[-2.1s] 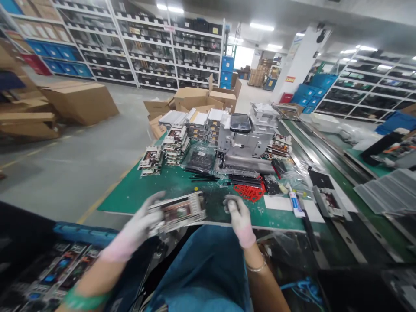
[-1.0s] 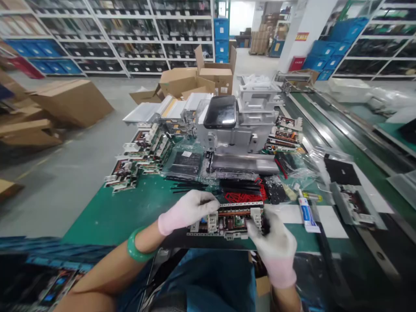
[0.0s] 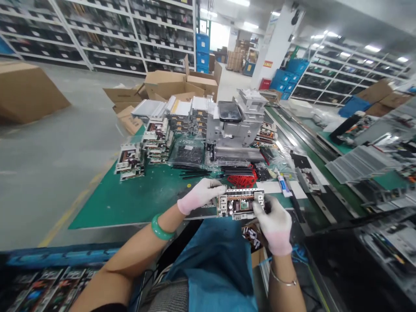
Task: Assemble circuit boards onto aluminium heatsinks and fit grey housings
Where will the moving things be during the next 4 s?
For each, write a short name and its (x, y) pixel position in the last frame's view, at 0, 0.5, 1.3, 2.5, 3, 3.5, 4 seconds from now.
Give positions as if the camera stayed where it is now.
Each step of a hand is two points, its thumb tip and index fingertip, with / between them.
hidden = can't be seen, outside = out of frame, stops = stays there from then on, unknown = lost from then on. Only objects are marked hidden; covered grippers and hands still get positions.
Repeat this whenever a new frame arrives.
circuit board with white frame and copper coils: (240, 205) (232, 205) (218, 189) (216, 170) (213, 155) (213, 158) (213, 161)
left hand: (229, 189)/(222, 196) (206, 195)/(213, 195) (196, 189)/(202, 186) (206, 165)/(209, 161) unknown
right hand: (256, 201)/(260, 198) (249, 202)/(256, 199) (233, 185)/(240, 181) (217, 184)/(226, 164) (234, 158)/(226, 146) unknown

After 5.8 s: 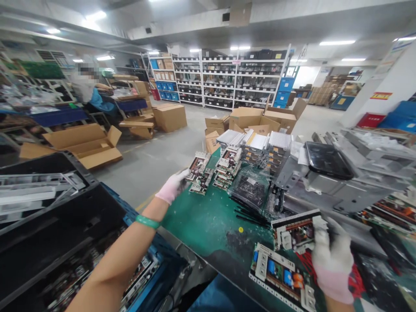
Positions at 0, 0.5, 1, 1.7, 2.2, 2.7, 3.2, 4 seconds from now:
circuit board with white frame and copper coils: (298, 232) (293, 235) (292, 238) (286, 238) (287, 233) (289, 230) stops
circuit board with white frame and copper coils: (198, 166) (260, 187) (265, 200) (267, 208) (266, 208) stops
left hand: (194, 167)/(194, 170) (254, 203)/(256, 185) (260, 216)/(262, 197) (259, 209)/(261, 201) (260, 208)/(261, 202) stops
right hand: (317, 226)/(326, 218) (316, 229)/(319, 218) (310, 229)/(309, 216) (300, 228)/(301, 215) (303, 226)/(303, 215) (306, 224)/(308, 214) stops

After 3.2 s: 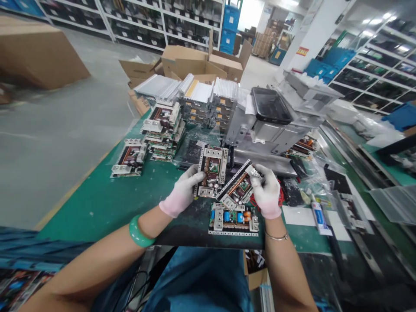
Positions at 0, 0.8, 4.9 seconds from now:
circuit board with white frame and copper coils: (212, 171) (213, 173) (238, 197)
left hand: (209, 173)/(209, 166) (207, 175)/(208, 168) (234, 219)/(233, 207)

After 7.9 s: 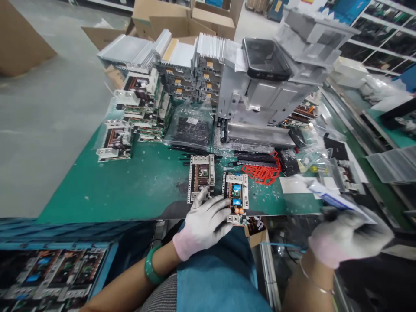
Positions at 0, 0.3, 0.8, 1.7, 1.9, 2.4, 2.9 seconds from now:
circuit board with blue capacitors: (236, 196) (237, 196) (236, 196) (236, 195) (236, 195) (237, 195) (237, 207)
white and blue glue tube: (335, 199) (263, 210) (253, 201) (260, 207) (258, 207) (267, 215) (292, 215)
left hand: (234, 224)/(233, 214) (235, 222)/(234, 212) (234, 220)/(233, 211) (235, 221)/(233, 211) (235, 221)/(234, 212) (236, 224)/(233, 210) (228, 234)/(225, 229)
right hand: (344, 212)/(337, 199) (273, 222)/(270, 219) (263, 213)/(255, 205) (270, 216)/(269, 208) (267, 215)/(266, 207) (276, 224)/(276, 221) (309, 220)/(307, 214)

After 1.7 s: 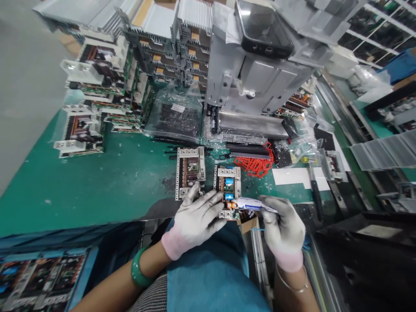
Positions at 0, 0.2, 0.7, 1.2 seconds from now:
circuit board with blue capacitors: (228, 191) (228, 191) (228, 190) (229, 202)
white and blue glue tube: (254, 205) (252, 204) (261, 212) (287, 209)
left hand: (227, 217)/(225, 207) (227, 218)/(226, 207) (229, 220)/(225, 206) (220, 231)/(217, 225)
right hand: (264, 212)/(263, 203) (260, 210)/(260, 203) (269, 219)/(269, 216) (302, 213)/(299, 207)

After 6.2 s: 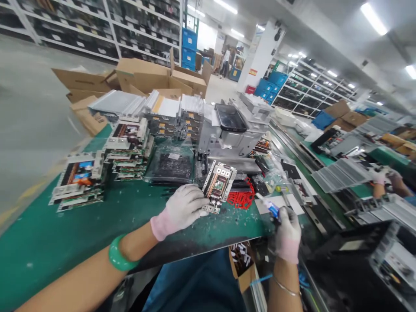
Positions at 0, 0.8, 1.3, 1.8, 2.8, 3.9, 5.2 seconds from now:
circuit board with white frame and copper coils: (218, 186) (224, 189) (218, 190) (209, 195) (214, 194) (214, 194) (215, 206)
left hand: (208, 211)/(207, 204) (202, 201)/(207, 198) (203, 191)/(193, 174) (199, 198)/(187, 176) (198, 192)/(189, 175) (197, 193)/(189, 176) (206, 193)/(204, 181)
right hand: (281, 208)/(279, 209) (239, 191)/(239, 180) (237, 196)/(237, 190) (233, 199)/(227, 195) (233, 204)/(235, 194) (235, 202)/(235, 194) (217, 227)/(224, 207)

